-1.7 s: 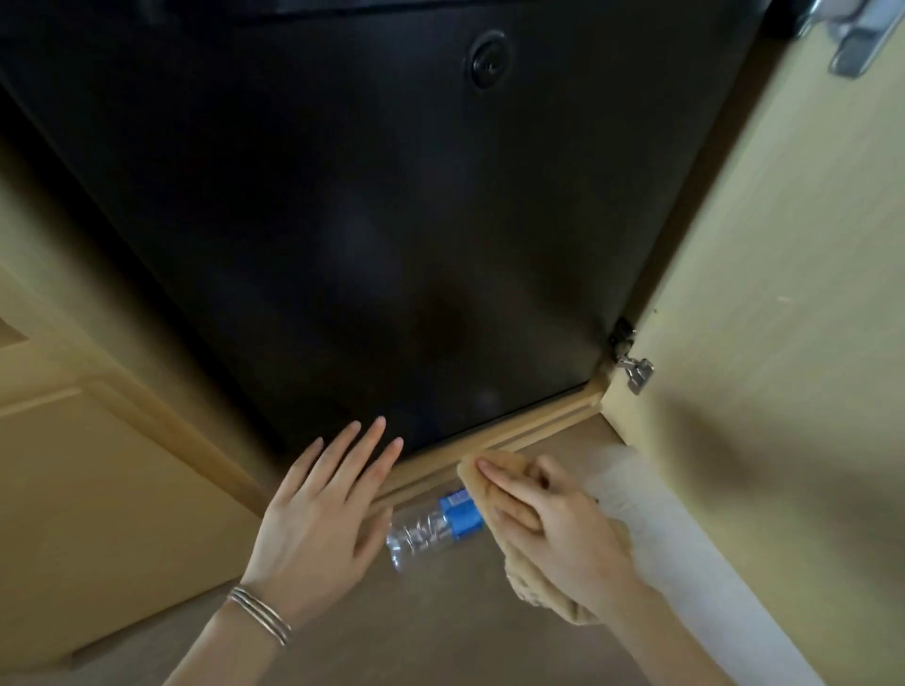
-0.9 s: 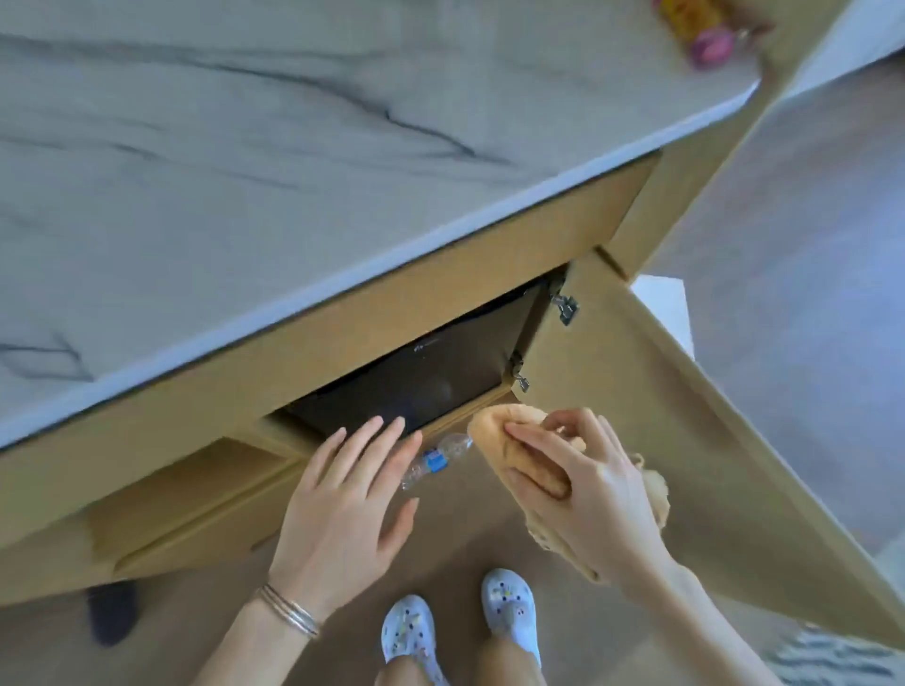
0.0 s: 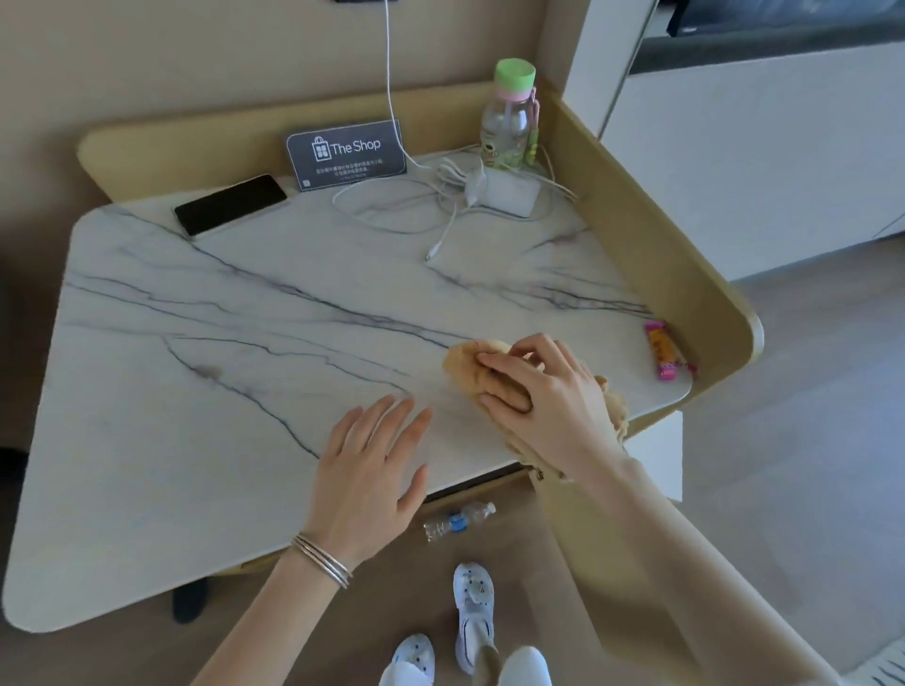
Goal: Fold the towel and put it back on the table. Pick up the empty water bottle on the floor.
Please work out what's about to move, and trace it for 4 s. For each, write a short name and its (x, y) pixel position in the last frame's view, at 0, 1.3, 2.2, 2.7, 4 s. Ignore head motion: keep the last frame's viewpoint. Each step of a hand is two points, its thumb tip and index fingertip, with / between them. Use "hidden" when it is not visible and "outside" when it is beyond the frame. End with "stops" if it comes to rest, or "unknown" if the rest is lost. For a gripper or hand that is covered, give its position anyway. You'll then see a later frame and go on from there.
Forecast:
tan towel: (523, 399) (434, 378) (412, 395) (421, 347) (421, 347)
left hand: (421, 461)/(417, 416) (427, 383)/(413, 352) (391, 422)/(389, 378) (408, 379)/(400, 335) (468, 625)/(457, 590)
right hand: (488, 387)/(485, 357) (468, 357)/(450, 345) (417, 413)/(422, 350) (459, 385)/(474, 321) (515, 613)/(520, 565)

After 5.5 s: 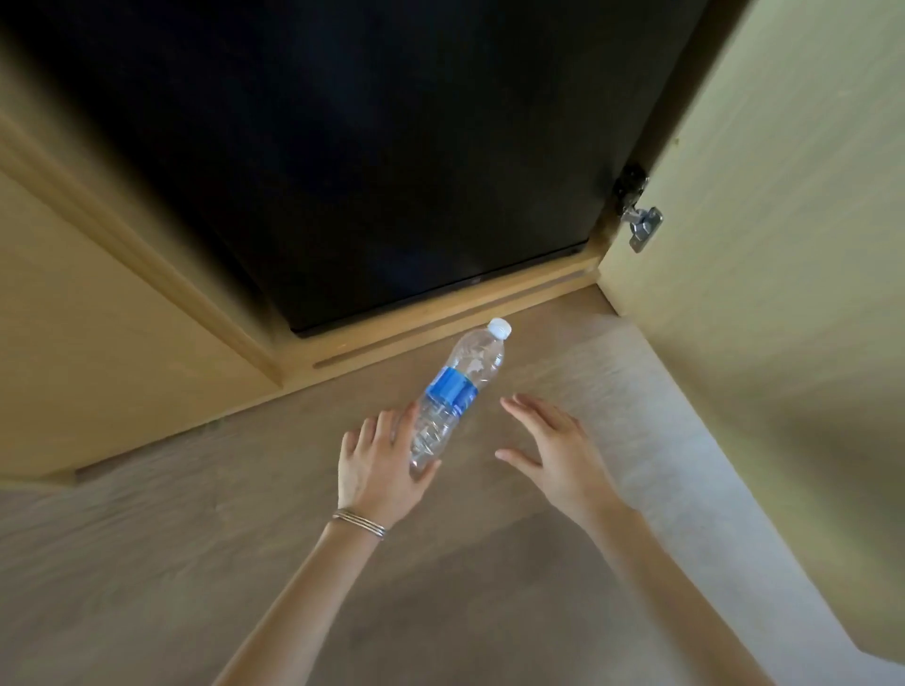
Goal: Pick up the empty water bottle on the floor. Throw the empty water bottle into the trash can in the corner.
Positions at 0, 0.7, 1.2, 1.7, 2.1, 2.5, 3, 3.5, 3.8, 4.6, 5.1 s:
clear plastic water bottle with blue label: (452, 392) (495, 459) (528, 457) hidden hidden hidden hidden hidden hidden hidden hidden
left hand: (432, 469)/(410, 414) (433, 502)/(408, 456) (433, 496)/(413, 445) unknown
right hand: (497, 452)/(505, 402) (502, 485)/(495, 417) (508, 467)/(524, 414) unknown

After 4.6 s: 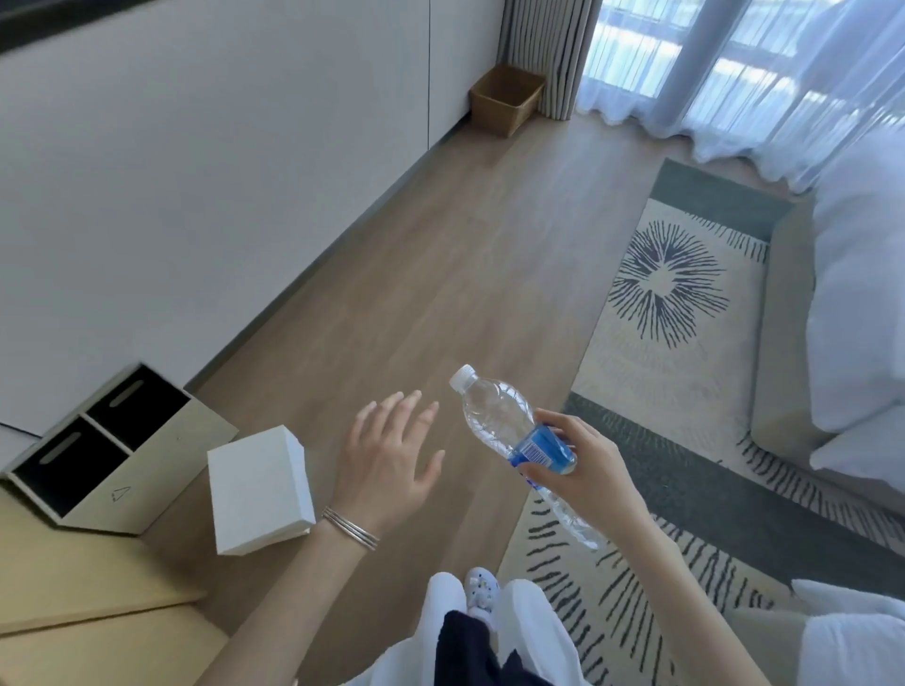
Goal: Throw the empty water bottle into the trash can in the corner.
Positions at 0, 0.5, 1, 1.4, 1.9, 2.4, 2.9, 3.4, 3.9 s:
clear plastic water bottle with blue label: (536, 450) (575, 317) (541, 196) (539, 166) (570, 87) (562, 57) (555, 21) outside outside
left hand: (434, 447)/(425, 412) (487, 319)/(477, 294) (465, 187)/(460, 170) (471, 162)/(467, 150) (510, 89)/(505, 83) (510, 53)/(506, 50) (506, 12)/(504, 9) outside outside
right hand: (523, 470)/(530, 416) (561, 330)/(571, 290) (527, 206)/(539, 175) (529, 174)/(538, 148) (561, 95)/(567, 73) (554, 62)/(561, 46) (548, 24)/(556, 11) outside outside

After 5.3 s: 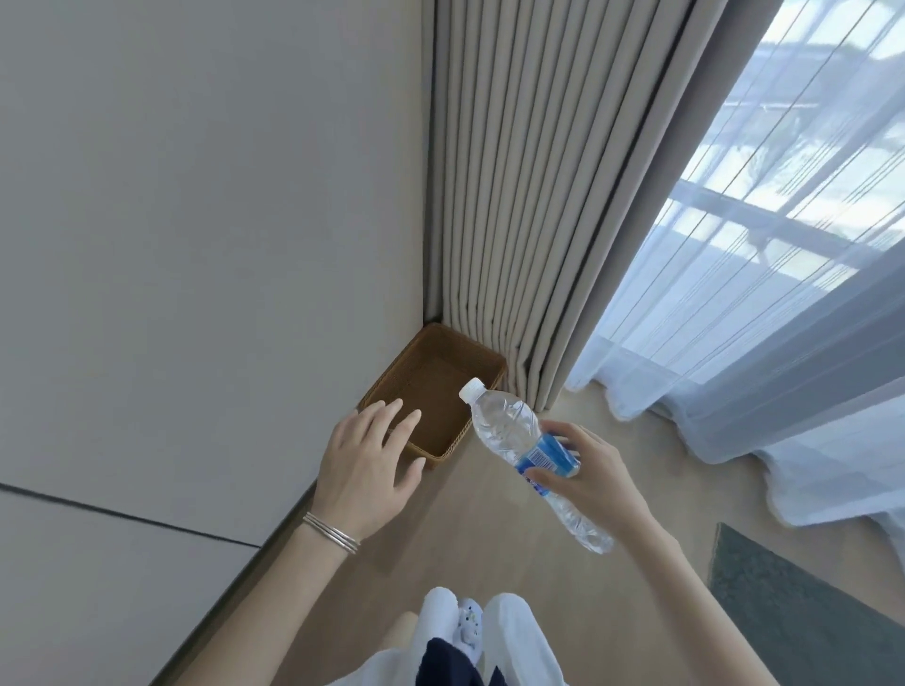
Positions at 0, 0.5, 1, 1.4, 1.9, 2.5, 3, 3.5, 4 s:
clear plastic water bottle with blue label: (540, 461) (515, 350) (473, 306) (454, 349) (428, 399) (416, 418) (415, 427) (415, 434) (414, 418)
left hand: (414, 457)/(408, 423) (422, 372)/(413, 355) (421, 327)/(412, 323) (415, 380)/(407, 381) (408, 435)/(402, 427) (409, 435)/(405, 434) (408, 437)/(404, 432) (407, 437)/(403, 433) (400, 425)/(395, 422)
right hand: (527, 473)/(532, 429) (505, 371)/(508, 339) (467, 322)/(470, 300) (450, 359)/(453, 342) (425, 405)/(426, 389) (412, 418)/(416, 407) (411, 428)/(415, 417) (412, 434)/(413, 428) (430, 414)/(430, 399)

